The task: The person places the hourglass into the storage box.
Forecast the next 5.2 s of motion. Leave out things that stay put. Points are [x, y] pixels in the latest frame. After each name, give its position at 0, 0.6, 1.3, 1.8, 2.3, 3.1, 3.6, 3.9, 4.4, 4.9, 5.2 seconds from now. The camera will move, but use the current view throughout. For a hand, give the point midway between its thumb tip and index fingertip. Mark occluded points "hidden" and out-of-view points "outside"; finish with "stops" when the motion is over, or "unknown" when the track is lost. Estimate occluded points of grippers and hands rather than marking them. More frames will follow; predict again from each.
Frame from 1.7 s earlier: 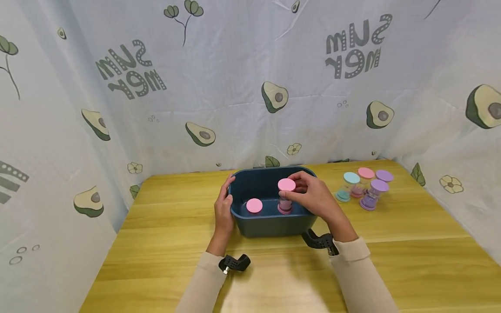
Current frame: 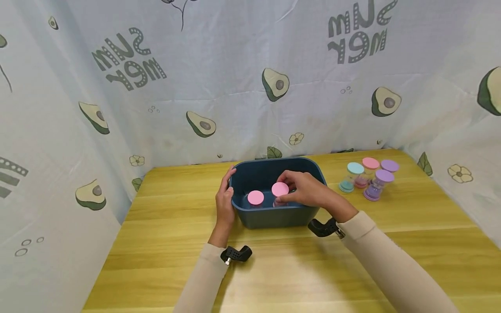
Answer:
right hand: [287, 194] [286, 198] [287, 198] [287, 199] [286, 197] [283, 199] [284, 198] [287, 192] [299, 184] [313, 174] [324, 166]

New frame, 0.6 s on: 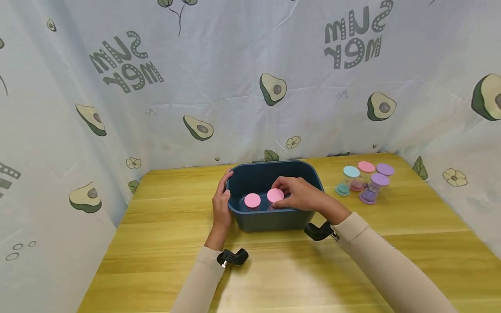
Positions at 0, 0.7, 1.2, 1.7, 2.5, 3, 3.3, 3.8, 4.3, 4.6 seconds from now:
right hand: [283, 201] [283, 201] [284, 202] [283, 200] [280, 202] [281, 201] [283, 195] [295, 187] [309, 177] [321, 169]

